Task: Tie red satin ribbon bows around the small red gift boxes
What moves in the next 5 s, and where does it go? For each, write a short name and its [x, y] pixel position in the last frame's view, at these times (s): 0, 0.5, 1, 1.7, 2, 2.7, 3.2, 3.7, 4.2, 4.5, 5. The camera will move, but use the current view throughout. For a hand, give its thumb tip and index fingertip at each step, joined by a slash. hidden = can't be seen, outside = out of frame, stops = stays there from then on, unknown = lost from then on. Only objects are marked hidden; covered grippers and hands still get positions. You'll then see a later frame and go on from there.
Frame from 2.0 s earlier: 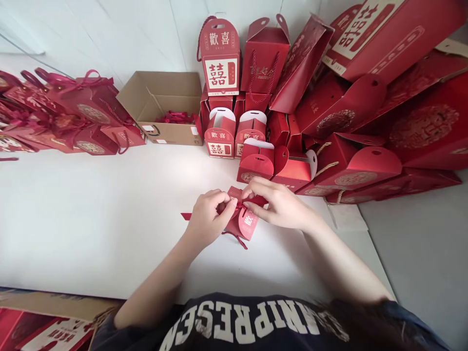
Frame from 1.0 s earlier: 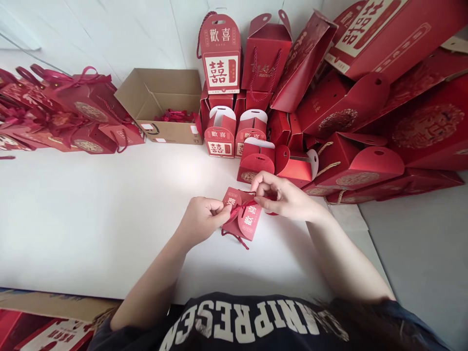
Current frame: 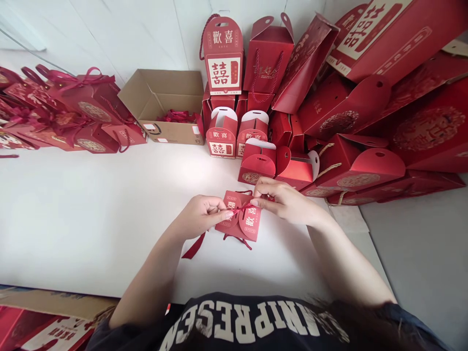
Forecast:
small red gift box with cord handles: [239, 216] [239, 219] [238, 214] [240, 212] [240, 212] [237, 213] [236, 206] [236, 206] [236, 209] stops
left hand: [233, 213]/[223, 222] [230, 216]/[217, 230] [229, 206]/[215, 220] [227, 201]/[209, 216] [228, 204]/[211, 219] [218, 200]/[209, 216] [221, 196]/[211, 214] [222, 199]/[211, 214] [218, 202]/[208, 216] stops
right hand: [253, 200]/[260, 206] [242, 232]/[247, 207] [244, 235]/[244, 215] [251, 199]/[264, 205] [251, 202]/[262, 206] [249, 204]/[266, 211] [251, 196]/[264, 213] [252, 198]/[260, 211] [255, 202]/[264, 212] [253, 204]/[262, 212] [251, 201]/[261, 210]

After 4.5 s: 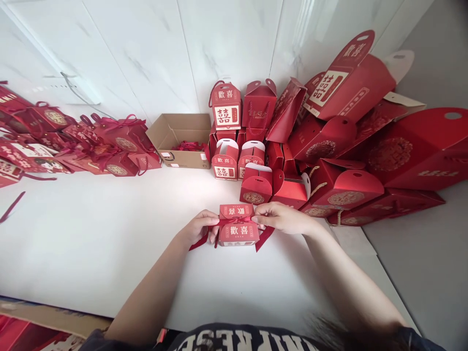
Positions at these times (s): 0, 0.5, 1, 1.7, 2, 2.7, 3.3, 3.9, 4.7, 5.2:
left hand: [219, 221]/[214, 235] [221, 219]/[215, 232] [226, 216]/[217, 229] [220, 230]/[220, 243] [235, 227]/[234, 236] [234, 216]/[216, 229] [235, 212]/[223, 219] [232, 223]/[223, 232] [231, 228]/[231, 229] [238, 222]/[237, 225]
right hand: [253, 219]/[262, 228] [251, 216]/[261, 226] [250, 217]/[263, 223] [253, 213]/[266, 221] [253, 213]/[266, 221] [252, 212]/[264, 221] [251, 212]/[262, 220] [253, 209]/[266, 217] stops

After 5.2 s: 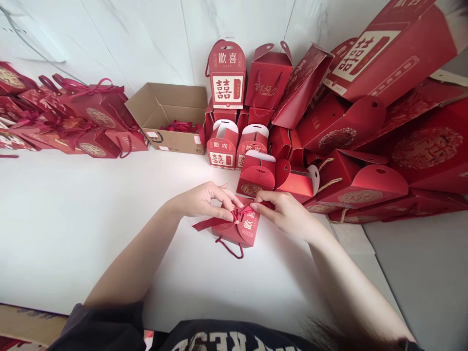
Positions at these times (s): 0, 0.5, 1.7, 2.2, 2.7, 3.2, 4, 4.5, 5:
red satin ribbon: [238, 214] [240, 205] [240, 205] [234, 205] stops
left hand: [234, 221]/[232, 223] [238, 204]/[236, 207] [238, 214]/[241, 207] [237, 214]/[242, 208] [240, 208]/[241, 209] [239, 209]/[233, 203] [238, 197]/[232, 206] [238, 201]/[231, 205] [233, 211]/[238, 205]
right hand: [254, 204]/[263, 214] [255, 200]/[268, 211] [251, 208]/[242, 208] [242, 206]/[232, 203] [242, 206]/[239, 197] [242, 202]/[242, 202] [240, 205]/[241, 204] [249, 210]/[238, 212] [244, 210]/[241, 205]

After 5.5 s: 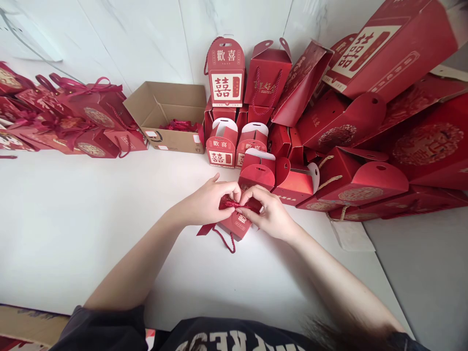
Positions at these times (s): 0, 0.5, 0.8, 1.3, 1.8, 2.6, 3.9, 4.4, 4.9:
red satin ribbon: [237, 205] [238, 204] [238, 208] [236, 209] [236, 209] [236, 208] [236, 211] [229, 212] [230, 214]
left hand: [230, 206]/[233, 207] [231, 203]/[236, 208] [233, 204]/[234, 210] [229, 210]/[236, 213] [228, 206]/[224, 207] [227, 206]/[225, 211] [201, 220]/[193, 227] [215, 216]/[235, 205] [216, 214]/[227, 209]
right hand: [239, 209]/[242, 207] [241, 209]/[244, 208] [243, 206]/[244, 208] [239, 209]/[237, 207] [239, 209]/[239, 207] [240, 208]/[239, 208] [251, 200]/[253, 204] [239, 221]/[232, 217] [240, 222]/[237, 224]

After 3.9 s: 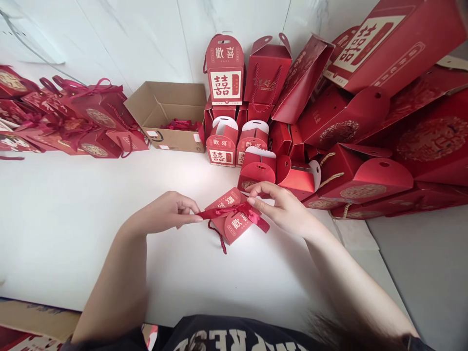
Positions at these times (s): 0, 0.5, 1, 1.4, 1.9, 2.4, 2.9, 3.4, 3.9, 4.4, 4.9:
small red gift box with cord handles: [232, 215] [230, 216] [230, 216] [229, 216] [228, 220] stops
red satin ribbon: [235, 210] [229, 211] [229, 213] [232, 212] [231, 215] [230, 217] [228, 213] stops
left hand: [201, 218]/[194, 226] [215, 215]/[234, 204] [215, 212]/[226, 207] [222, 209]/[223, 210] [220, 210]/[210, 221] [219, 217]/[198, 223] [222, 218]/[211, 223] [221, 205]/[206, 220] [222, 205]/[209, 221] [221, 206]/[204, 222] [222, 204]/[223, 218]
right hand: [251, 199]/[253, 202] [238, 219]/[231, 215] [240, 220]/[236, 222] [250, 223]/[247, 227] [255, 223]/[252, 225] [259, 217]/[259, 220] [251, 237]/[251, 236] [250, 218]/[245, 209] [243, 224]/[249, 225] [239, 216]/[262, 231] [254, 197]/[253, 208]

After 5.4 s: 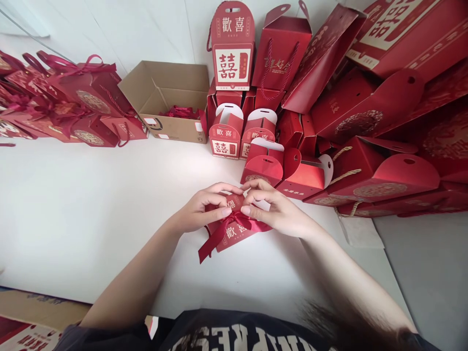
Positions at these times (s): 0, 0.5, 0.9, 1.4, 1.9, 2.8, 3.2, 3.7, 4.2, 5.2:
small red gift box with cord handles: [233, 221] [232, 222] [233, 219] [231, 210] stops
red satin ribbon: [233, 215] [232, 215] [232, 212] [231, 206] [233, 205] [231, 207] [230, 206] [228, 204] [230, 205] [231, 208]
left hand: [232, 211]/[222, 221] [230, 207]/[215, 219] [227, 202]/[214, 217] [221, 194]/[216, 209] [221, 187]/[220, 205] [222, 196]/[215, 214] [224, 198]/[208, 209] [223, 188]/[211, 206] [227, 196]/[208, 208] [225, 192]/[218, 209]
right hand: [244, 210]/[248, 215] [241, 218]/[244, 220] [244, 210]/[256, 221] [247, 200]/[254, 211] [249, 197]/[257, 209] [248, 217]/[259, 210] [252, 219]/[272, 233] [262, 213]/[273, 226] [250, 207]/[258, 215] [269, 204]/[269, 210]

